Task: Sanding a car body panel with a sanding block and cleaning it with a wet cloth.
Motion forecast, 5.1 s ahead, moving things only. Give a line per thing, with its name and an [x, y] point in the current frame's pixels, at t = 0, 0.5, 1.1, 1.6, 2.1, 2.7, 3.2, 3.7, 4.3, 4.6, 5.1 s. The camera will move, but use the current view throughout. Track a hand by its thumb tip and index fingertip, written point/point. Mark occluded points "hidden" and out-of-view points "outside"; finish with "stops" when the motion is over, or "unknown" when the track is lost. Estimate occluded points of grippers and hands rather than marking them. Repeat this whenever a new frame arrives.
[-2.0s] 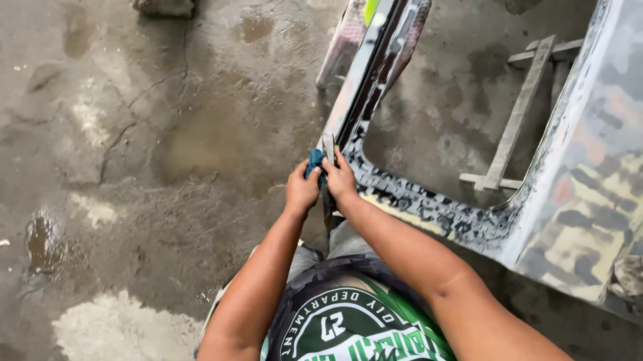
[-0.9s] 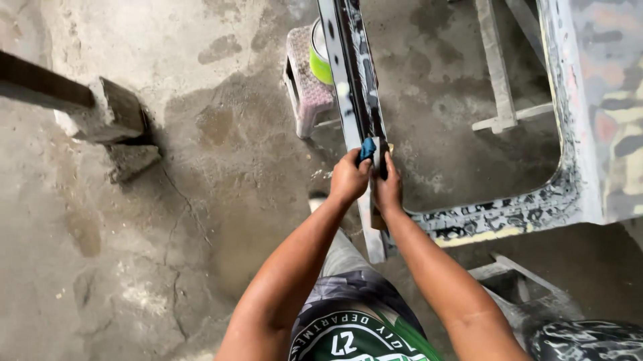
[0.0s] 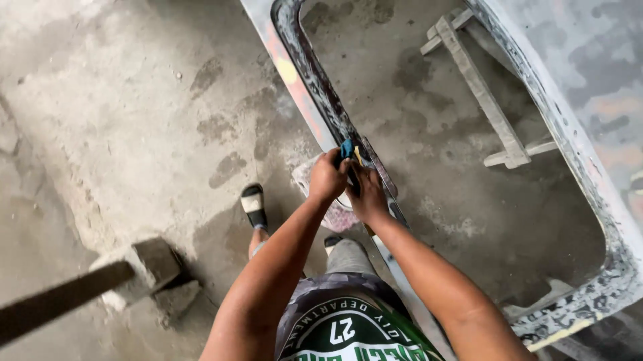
blue cloth: [346, 150] [256, 34] outside outside outside outside outside stops
sanding block with sandpaper: [359, 178] [297, 77] [316, 18] outside outside outside outside outside outside outside outside
left hand: [347, 160]/[341, 152] [263, 54]/[263, 46] outside outside outside outside outside outside outside outside outside
right hand: [345, 187]/[352, 161] [291, 94]/[302, 69] [306, 25]/[327, 8] outside outside outside outside outside outside outside outside

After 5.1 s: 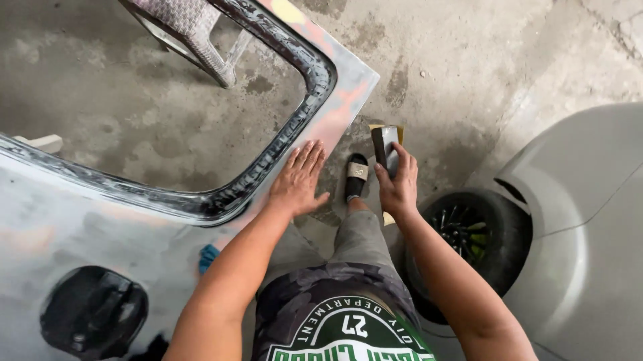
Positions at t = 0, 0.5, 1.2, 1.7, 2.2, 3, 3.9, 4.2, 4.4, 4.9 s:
blue cloth: [209, 259] [209, 259] [209, 259] [209, 259] [209, 259] [209, 259] [209, 259] [209, 259] [209, 259] [238, 262]
sanding block with sandpaper: [388, 160] [372, 176] [398, 154] [394, 167] [342, 200] [313, 135] [314, 106] [305, 143] [319, 97] [324, 101]
left hand: [326, 195]/[320, 149] [309, 219]/[304, 173] [374, 127]/[371, 84] [359, 144]/[352, 97] [293, 231]/[288, 183] [291, 194]/[291, 165] [283, 188]/[286, 166] [285, 188]/[287, 165] [283, 189]/[286, 166] [248, 260]/[244, 229]
right hand: [378, 168]/[395, 144] [363, 185]/[382, 162] [388, 163]/[407, 142] [383, 176]/[403, 155] [333, 207]/[350, 185] [305, 139]/[316, 109] [305, 116]/[317, 88] [299, 147]/[309, 119] [307, 106]/[321, 81] [313, 110]/[324, 82]

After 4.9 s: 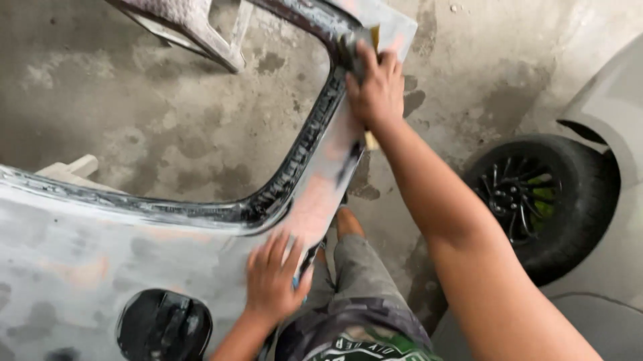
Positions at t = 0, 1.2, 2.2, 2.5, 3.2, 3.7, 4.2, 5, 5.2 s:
blue cloth: [299, 269] [322, 159] [325, 157] stops
sanding block with sandpaper: [362, 70] [349, 87] [348, 139] [360, 79] [356, 48] [354, 98] [348, 144] [353, 79] [348, 75]
left hand: [310, 266]/[300, 235] [331, 160]/[312, 121] [332, 159]/[313, 121] [331, 156]/[313, 119] [332, 155]/[314, 119] [332, 155]/[313, 119] stops
right hand: [350, 84]/[360, 47] [340, 97]/[348, 61] [341, 144]/[347, 112] [347, 86]/[358, 52] [344, 66]/[354, 30] [343, 102]/[350, 67] [342, 158]/[343, 127] [343, 89]/[350, 51] [341, 88]/[346, 53]

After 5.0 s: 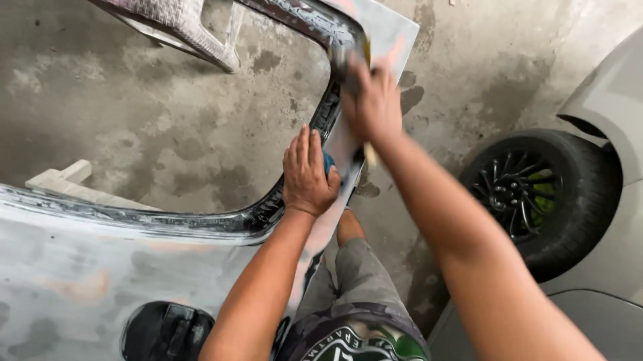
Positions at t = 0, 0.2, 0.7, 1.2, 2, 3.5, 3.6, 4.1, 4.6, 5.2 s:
blue cloth: [328, 163] [324, 162] [325, 163] [325, 161] [324, 161] [317, 177] [322, 182] [318, 180] stops
sanding block with sandpaper: [354, 85] [349, 82] [358, 56] [349, 100] [351, 52] [346, 70] [344, 142] [347, 70] [358, 96] [349, 133]
left hand: [333, 167]/[312, 130] [330, 167]/[309, 130] [331, 167]/[309, 130] [332, 166]/[309, 127] [331, 168]/[311, 129] [326, 183]/[308, 143] stops
right hand: [344, 96]/[351, 57] [341, 95]/[347, 59] [345, 71]/[355, 34] [339, 109]/[346, 73] [337, 64]/[349, 28] [340, 90]/[351, 55] [337, 148]/[342, 115] [335, 84]/[345, 48] [346, 99]/[359, 64] [341, 138]/[352, 102]

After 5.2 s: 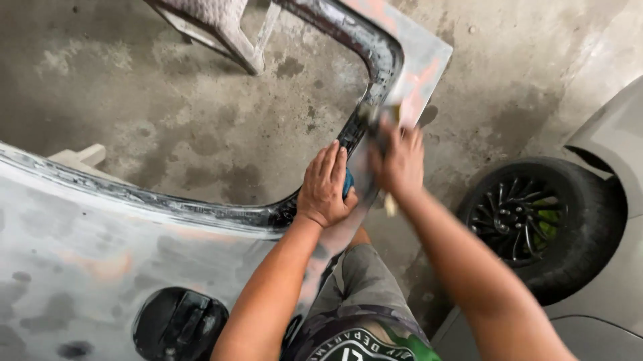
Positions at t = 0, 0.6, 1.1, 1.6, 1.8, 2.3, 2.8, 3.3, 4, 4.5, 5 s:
sanding block with sandpaper: [381, 142] [373, 160] [375, 166] [398, 109] [393, 173] [389, 174] [403, 119] [403, 75] [371, 91] [391, 52] [378, 70]
right hand: [372, 146]/[388, 114] [367, 168]/[379, 139] [371, 175]/[376, 144] [387, 118]/[400, 88] [387, 186]/[392, 158] [385, 174]/[389, 149] [391, 127]/[398, 100] [393, 95]/[405, 63] [360, 105]/[367, 74] [378, 59]/[390, 29] [366, 80]/[375, 50]

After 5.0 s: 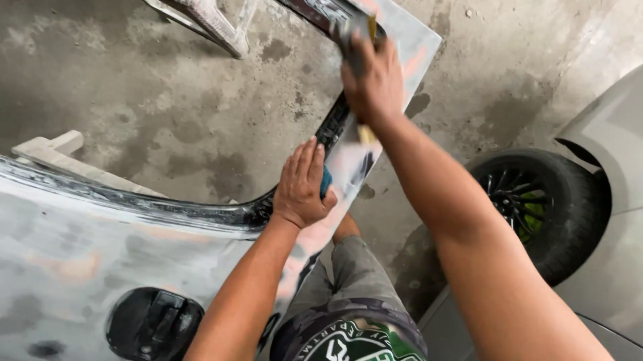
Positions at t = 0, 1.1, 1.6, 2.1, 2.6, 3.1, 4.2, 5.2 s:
blue cloth: [325, 179] [320, 175] [319, 175] [328, 183] [315, 165] [422, 24] [282, 251] hidden
sanding block with sandpaper: [357, 60] [335, 89] [329, 126] [389, 60] [412, 160] [458, 119] [411, 201] [466, 142]
left hand: [331, 187]/[318, 144] [329, 181]/[311, 139] [329, 182]/[311, 140] [333, 187]/[320, 144] [341, 199]/[329, 167] [439, 78]/[444, 33] [339, 266]/[331, 225] [446, 85]/[437, 28]
right hand: [344, 70]/[354, 38] [329, 101]/[334, 68] [325, 144]/[326, 111] [378, 69]/[392, 34] [394, 167]/[415, 142] [449, 119]/[471, 96] [402, 198]/[423, 173] [457, 140]/[475, 117]

